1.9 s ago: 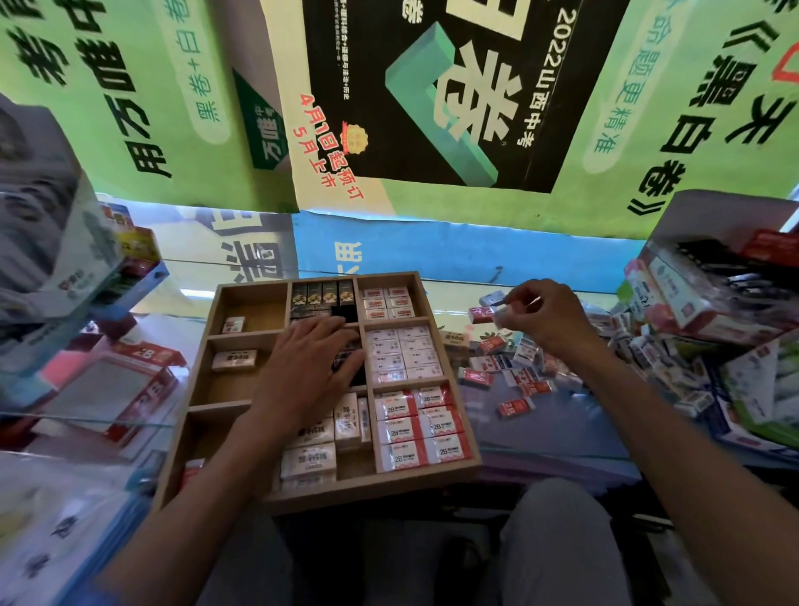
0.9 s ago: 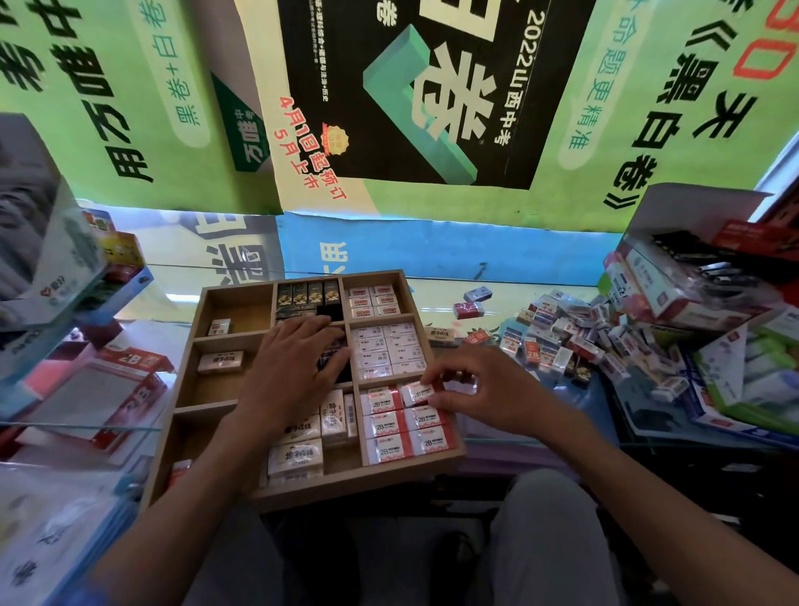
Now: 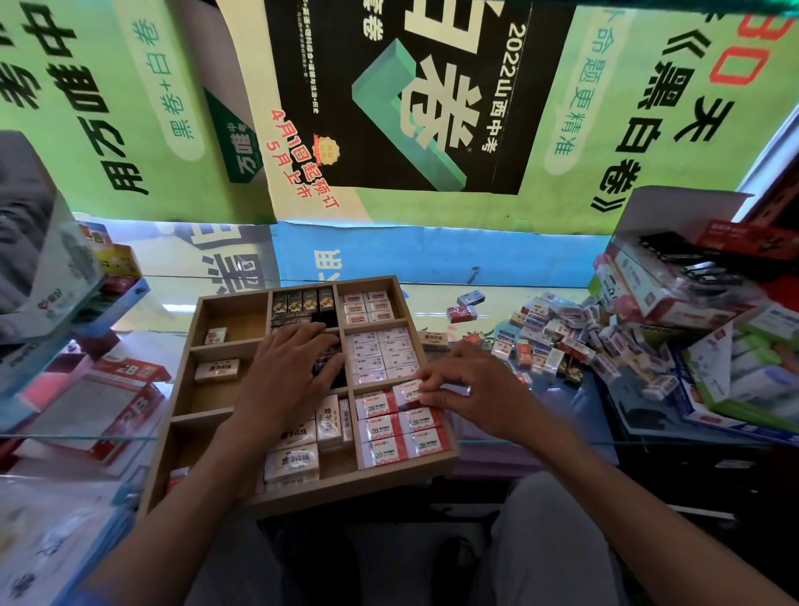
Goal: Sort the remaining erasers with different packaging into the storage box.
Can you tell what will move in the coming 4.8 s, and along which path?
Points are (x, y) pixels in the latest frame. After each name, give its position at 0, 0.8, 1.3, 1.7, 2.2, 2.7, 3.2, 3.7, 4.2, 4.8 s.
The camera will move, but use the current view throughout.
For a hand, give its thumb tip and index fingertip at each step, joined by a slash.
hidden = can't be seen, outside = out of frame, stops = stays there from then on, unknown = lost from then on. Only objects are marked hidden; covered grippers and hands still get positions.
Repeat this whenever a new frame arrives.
black and gold eraser: (572, 374) (572, 374) (572, 374) (572, 374) (572, 374) (572, 374) (574, 376) (562, 393) (535, 371) (392, 356)
black and gold eraser: (563, 369) (563, 369) (563, 369) (563, 369) (563, 369) (563, 369) (564, 370) (556, 388) (526, 367) (410, 354)
left hand: (342, 353)/(337, 333) (332, 345)/(331, 340) (420, 475)/(396, 408) (419, 474)/(393, 408) (420, 475)/(394, 406) (429, 472)/(393, 406) (416, 484)/(398, 405) (419, 485)/(401, 405) (418, 444)/(407, 398) (392, 357)/(389, 333)
right hand: (421, 398)/(421, 393) (425, 394)/(431, 390) (414, 388)/(415, 383) (420, 398)/(430, 398) (402, 425)/(415, 402) (411, 470)/(398, 387) (560, 390)/(568, 365) (543, 397)/(559, 402) (533, 384)/(532, 370) (419, 358)/(403, 333)

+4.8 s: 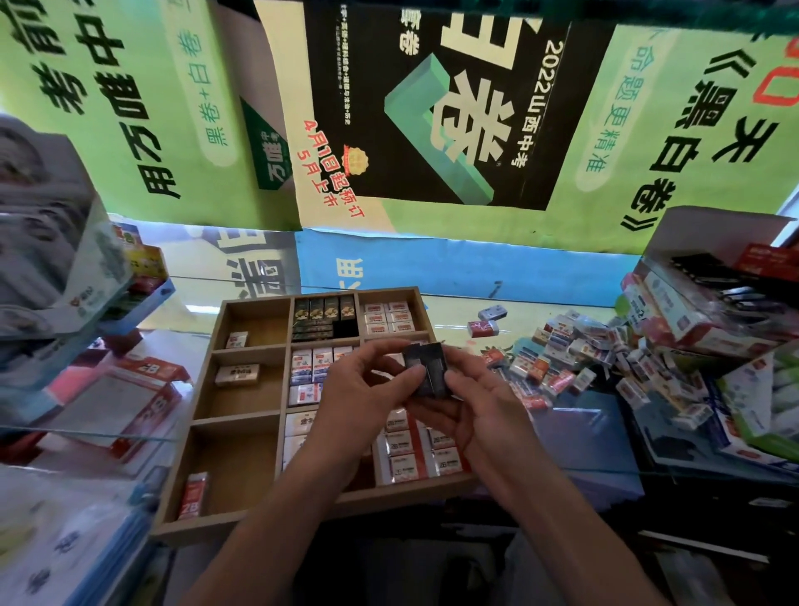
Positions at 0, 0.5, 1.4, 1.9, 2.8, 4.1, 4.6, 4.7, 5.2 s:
black and gold eraser: (416, 371) (348, 326) (334, 310) (330, 313) (331, 311) (326, 318) (318, 329) stops
black and gold eraser: (434, 370) (409, 315) (375, 295) (360, 312) (345, 310) (347, 315) (344, 328) stops
left hand: (416, 371)/(414, 347) (359, 323)/(351, 308) (344, 311)/(338, 301) (340, 325)/(338, 311) (350, 322)/(342, 310) (343, 324)/(338, 291) (449, 378)/(446, 366) (456, 385)/(452, 381) (453, 385)/(453, 376)
right hand: (443, 374)/(428, 347) (396, 331)/(411, 318) (385, 293)/(383, 293) (359, 294)/(361, 297) (340, 316)/(340, 304) (352, 321)/(348, 295) (541, 346)/(538, 328) (577, 362)/(584, 342) (583, 351)/(597, 335)

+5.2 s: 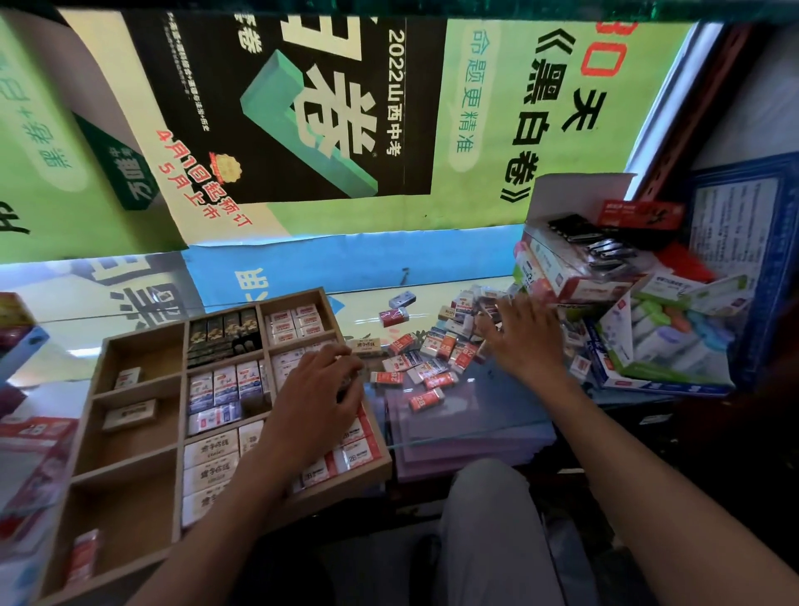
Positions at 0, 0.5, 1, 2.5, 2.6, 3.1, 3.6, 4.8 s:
left hand: (359, 378)/(362, 369) (359, 377)/(362, 368) (359, 376)/(363, 367) (248, 382)/(240, 352) (248, 382)/(239, 349) (247, 383)/(234, 342) (250, 380)/(233, 340) (256, 373)/(241, 349)
right hand: (482, 321)/(496, 303) (507, 358)/(510, 345) (498, 351)/(504, 334) (251, 332)/(232, 313) (252, 334)/(236, 315) (254, 340)/(244, 320) (260, 337)/(253, 338) (357, 384)/(347, 379)

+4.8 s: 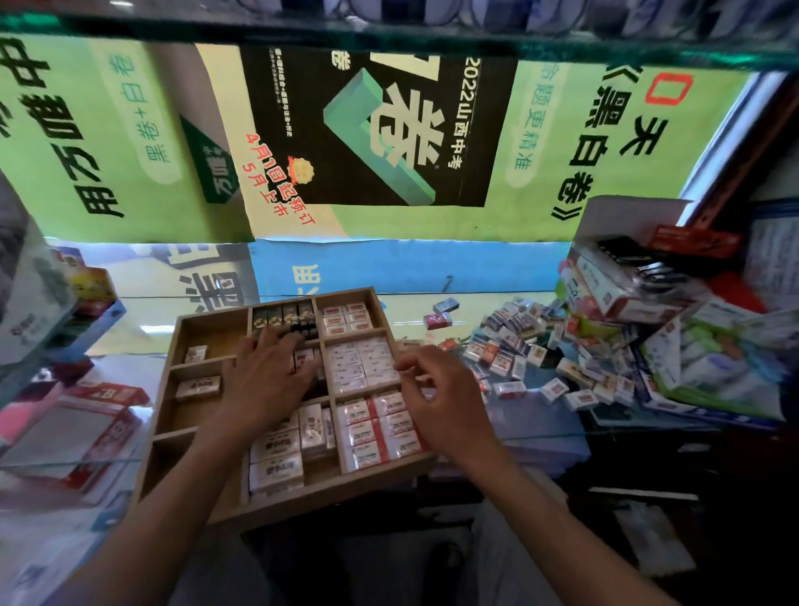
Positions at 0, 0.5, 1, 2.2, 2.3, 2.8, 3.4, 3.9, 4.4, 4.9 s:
wooden compartment storage box: (290, 400) (290, 400) (290, 400) (290, 405) (291, 405) (299, 404) (316, 406) stops
small red eraser: (470, 401) (470, 401) (470, 401) (470, 401) (470, 401) (470, 401) (470, 401) (469, 404) (279, 458) (205, 491)
small red eraser: (466, 389) (466, 389) (466, 389) (466, 389) (466, 389) (466, 389) (466, 389) (471, 392) (273, 443) (230, 466)
left hand: (314, 360)/(300, 337) (405, 405)/(396, 386) (395, 392)/(393, 386) (287, 476)/(264, 445) (288, 475)/(263, 446) (301, 478)/(272, 449) (311, 479)/(284, 443) (302, 475)/(285, 442) (170, 478)/(198, 461) (198, 468)/(204, 456)
right hand: (411, 378)/(403, 373) (491, 413)/(493, 378) (495, 426)/(495, 395) (414, 437)/(414, 410) (414, 437)/(415, 410) (430, 446)/(432, 415) (490, 420)/(489, 380) (462, 409)/(469, 384) (284, 467)/(255, 438) (231, 471)/(199, 473)

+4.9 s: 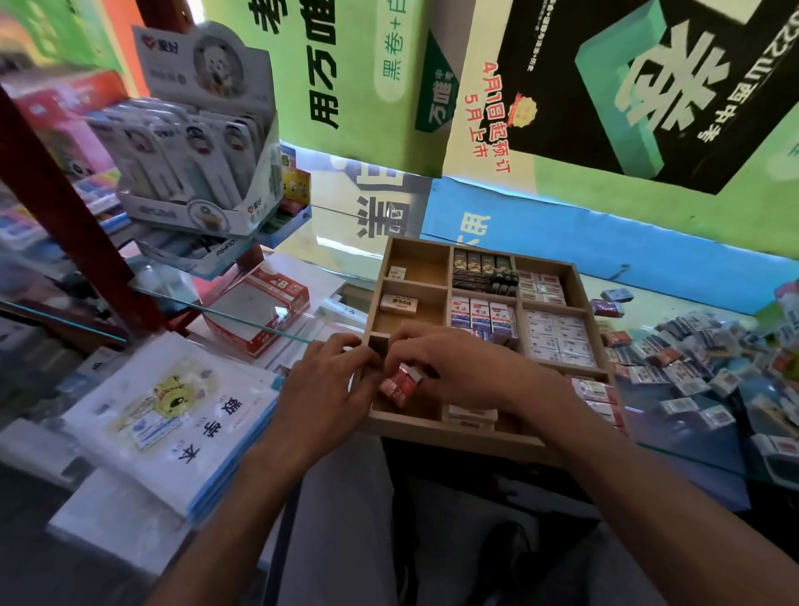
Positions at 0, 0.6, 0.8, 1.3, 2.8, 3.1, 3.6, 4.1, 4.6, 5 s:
small red eraser: (406, 379) (425, 364) (429, 365) (400, 382) (407, 402) (405, 389) (397, 397) stops
small red eraser: hidden hidden hidden hidden hidden hidden hidden hidden (629, 344) (428, 367)
left hand: (379, 370)/(381, 362) (405, 369)/(406, 363) (395, 374)/(392, 373) (379, 324)/(386, 297) (394, 312)/(388, 288) stops
right hand: (412, 383)/(387, 375) (435, 364)/(423, 361) (430, 354)/(417, 343) (400, 370)/(391, 359) (408, 408)/(408, 397) (405, 379)/(401, 366) (407, 383)/(397, 369) (613, 307)/(603, 292) (625, 346)/(630, 337) (418, 353)/(429, 346)

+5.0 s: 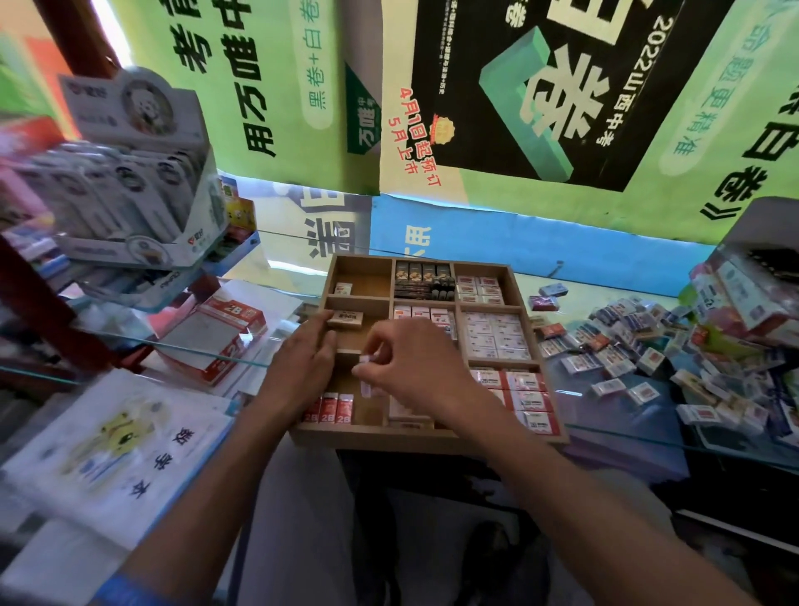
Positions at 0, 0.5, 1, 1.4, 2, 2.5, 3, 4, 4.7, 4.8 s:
small red eraser: (366, 375) (365, 407) (356, 410) (359, 410) (359, 410) (359, 410) (359, 410) (359, 410) (357, 393) (358, 364)
small red eraser: (552, 330) (552, 330) (552, 330) (505, 332) (405, 335) (371, 400) (372, 410) stops
right hand: (352, 363)/(362, 355) (359, 392)/(348, 384) (348, 399)/(357, 395) (544, 310)/(565, 305) (390, 366)/(397, 337) (357, 394)/(354, 377) (365, 393)/(353, 379) (363, 384)/(363, 377) (348, 382)/(357, 370) (349, 357)/(360, 349)

